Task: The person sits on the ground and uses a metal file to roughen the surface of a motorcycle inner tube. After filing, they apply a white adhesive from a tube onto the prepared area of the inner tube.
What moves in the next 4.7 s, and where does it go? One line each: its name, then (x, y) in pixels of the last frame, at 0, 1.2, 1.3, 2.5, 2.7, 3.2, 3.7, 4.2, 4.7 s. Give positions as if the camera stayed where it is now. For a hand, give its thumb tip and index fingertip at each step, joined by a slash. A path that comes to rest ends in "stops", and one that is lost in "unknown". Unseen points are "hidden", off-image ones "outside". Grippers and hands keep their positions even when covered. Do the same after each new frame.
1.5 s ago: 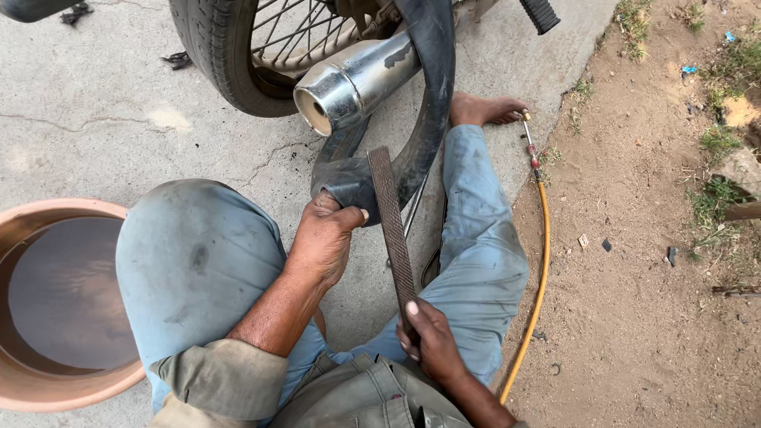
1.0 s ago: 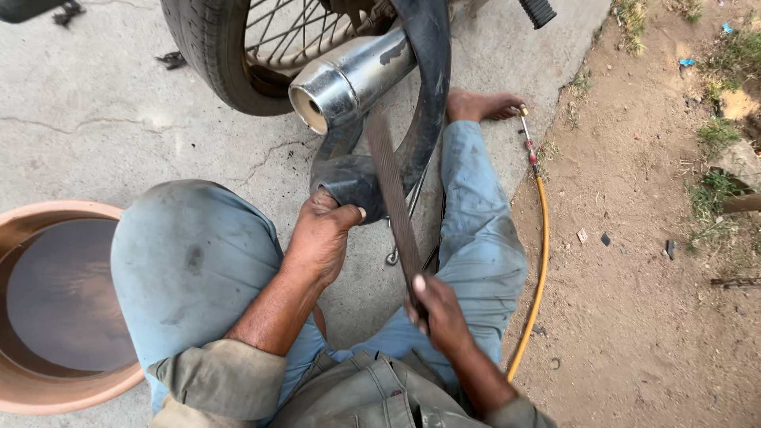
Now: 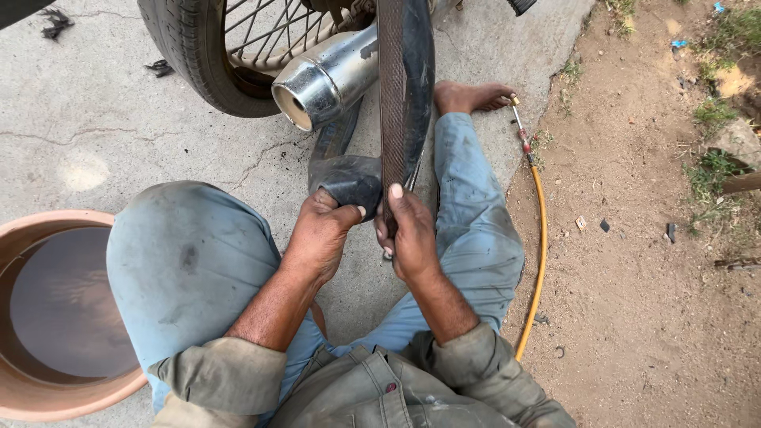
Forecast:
black rubber inner tube: (415, 128) (417, 123) (419, 133) (418, 139) (414, 140) (409, 137) (397, 144) (413, 143) (410, 150)
flat metal file: (392, 105) (394, 107) (401, 160) (395, 179) (387, 237) (381, 230) (420, 141) (620, 140) (424, 183)
left hand: (361, 211)/(371, 191) (362, 207)/(367, 189) (360, 207)/(366, 185) (358, 211)/(365, 195) (360, 213)/(365, 197) (353, 207)/(356, 192) (354, 206)/(356, 177) (301, 168)/(328, 167) (311, 164)/(320, 171)
right hand: (398, 198)/(385, 226) (402, 206)/(388, 229) (417, 245)/(407, 267) (413, 253)/(403, 279) (403, 298)/(393, 318) (406, 293)/(400, 314) (416, 216)/(399, 235) (479, 216)/(490, 193) (408, 240)/(401, 225)

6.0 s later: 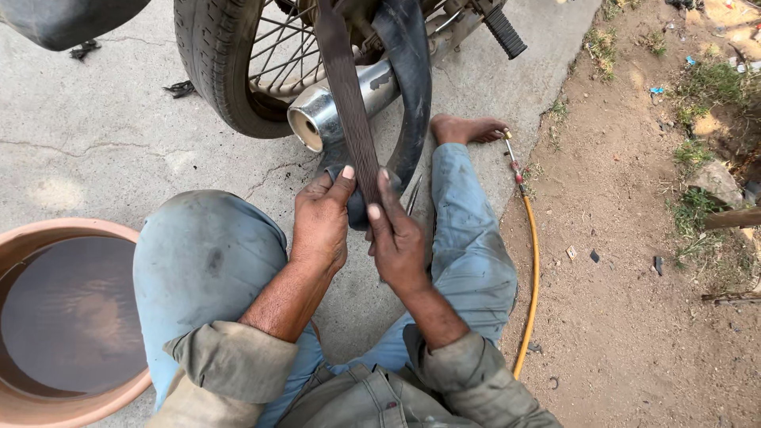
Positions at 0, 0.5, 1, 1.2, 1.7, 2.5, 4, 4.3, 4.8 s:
flat metal file: (352, 113) (361, 110) (376, 134) (364, 174) (363, 131) (389, 220) (364, 176) (388, 157) (383, 196)
right hand: (373, 216)/(383, 180) (376, 215)/(388, 179) (388, 227)/(399, 192) (378, 255)/(388, 222) (378, 237)/(391, 200) (398, 284)/(405, 251) (376, 254)/(385, 220) (396, 242)/(407, 208) (401, 266)/(407, 235)

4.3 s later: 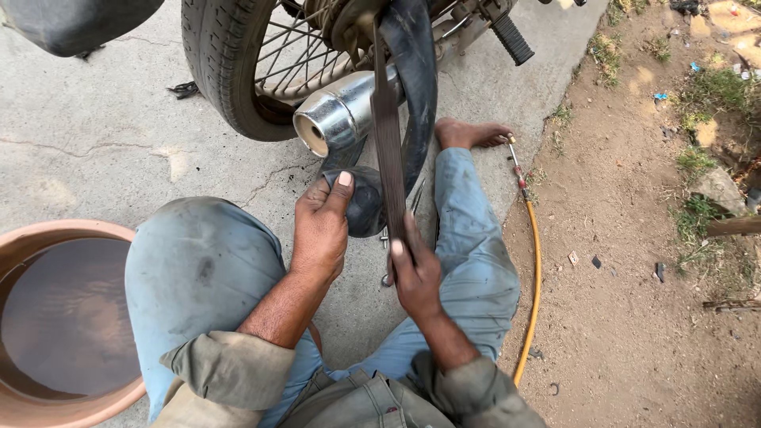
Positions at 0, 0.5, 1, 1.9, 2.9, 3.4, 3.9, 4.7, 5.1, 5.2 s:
flat metal file: (389, 160) (384, 200) (378, 227) (344, 132) (379, 144) (388, 201) (386, 228) (376, 115) (384, 211) (378, 166)
left hand: (346, 177)/(361, 178) (347, 177)/(362, 177) (343, 175)/(358, 180) (333, 175)/(348, 181) (347, 178)/(359, 180) (350, 177)/(361, 185) (345, 173)/(358, 175) (346, 171)/(356, 178) (329, 167)/(342, 173) (333, 167)/(345, 171)
right hand: (397, 246)/(408, 212) (400, 271)/(407, 239) (395, 289)/(402, 257) (363, 230)/(375, 196) (384, 238)/(397, 203) (400, 272)/(408, 240) (396, 290)/(403, 256) (384, 215)/(396, 178) (401, 281)/(407, 249) (393, 248)/(401, 214)

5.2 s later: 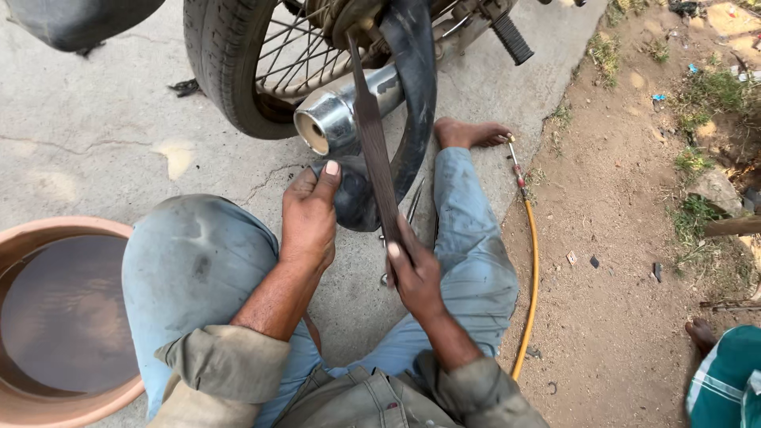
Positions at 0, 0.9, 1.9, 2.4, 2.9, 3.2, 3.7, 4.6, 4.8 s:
flat metal file: (378, 166) (362, 197) (368, 119) (382, 145) (394, 187) (368, 142) (366, 102) (423, 227) (428, 235)
left hand: (334, 167)/(346, 171) (340, 169)/(353, 178) (346, 179)/(355, 180) (354, 182)/(360, 188) (355, 186)/(364, 186) (353, 183)/(361, 186) (351, 182)/(363, 183) (349, 182)/(360, 180) (343, 180)/(356, 178)
right hand: (393, 247)/(401, 215) (372, 265)/(384, 232) (376, 213)/(389, 179) (389, 235)/(401, 201) (398, 264)/(409, 231) (375, 237)/(388, 203) (375, 207)/(389, 172) (413, 279)/(412, 258) (429, 261)/(425, 266)

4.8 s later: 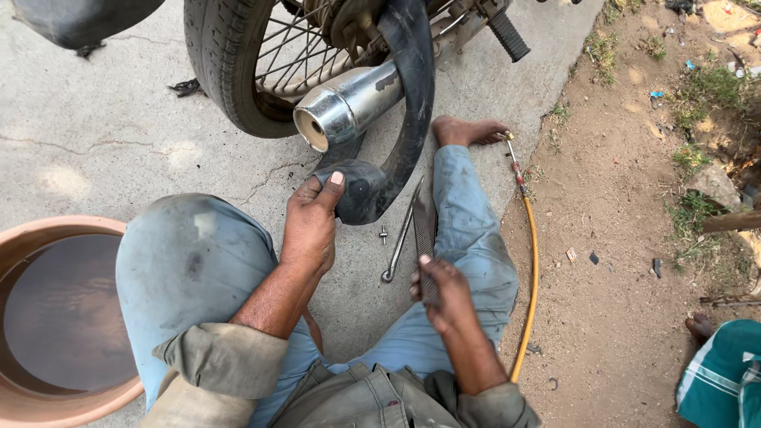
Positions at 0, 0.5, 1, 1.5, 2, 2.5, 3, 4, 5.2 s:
black rubber inner tube: (405, 150) (410, 149) (419, 148) (421, 149) (414, 144) (413, 143) (414, 142) (404, 144) (407, 149)
flat metal file: (424, 232) (528, 163) (388, 203) (373, 132) (379, 202) (393, 240) (395, 221) (368, 114) (368, 119)
left hand: (336, 177)/(349, 175) (353, 199)/(351, 173) (354, 202)/(355, 169) (361, 201)/(365, 180) (358, 202)/(362, 178) (357, 202)/(360, 181) (354, 204)/(364, 181) (347, 203)/(352, 182) (350, 205)/(357, 186)
right hand: (426, 257)/(422, 262) (513, 216)/(487, 207) (419, 269)/(413, 285) (396, 221)/(384, 241) (401, 268)/(393, 288) (417, 294)/(410, 312) (425, 281)/(419, 299) (385, 209)/(375, 229) (388, 206)/(376, 226)

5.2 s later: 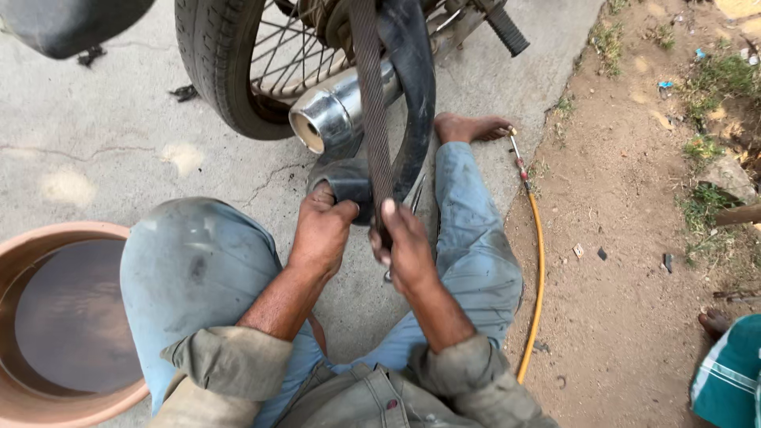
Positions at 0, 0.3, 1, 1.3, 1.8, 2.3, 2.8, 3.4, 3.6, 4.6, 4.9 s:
flat metal file: (373, 117) (395, 242) (388, 229) (391, 120) (381, 104) (386, 166) (394, 239) (391, 241) (377, 124) (390, 245) (390, 104)
left hand: (355, 205)/(362, 185) (352, 203)/(358, 178) (359, 207)/(370, 183) (357, 208)/(368, 185) (356, 210)/(371, 185) (367, 206)/(379, 185) (367, 202)/(369, 186) (364, 198)/(367, 183) stops
right hand: (394, 205)/(382, 225) (420, 295)/(412, 312) (408, 293)/(398, 310) (404, 211)/(394, 232) (392, 210)/(380, 230) (400, 245)/(388, 266) (417, 302)/(409, 321) (412, 303)/(403, 322) (392, 218)/(379, 237) (408, 306)/(401, 325) (401, 196)/(387, 218)

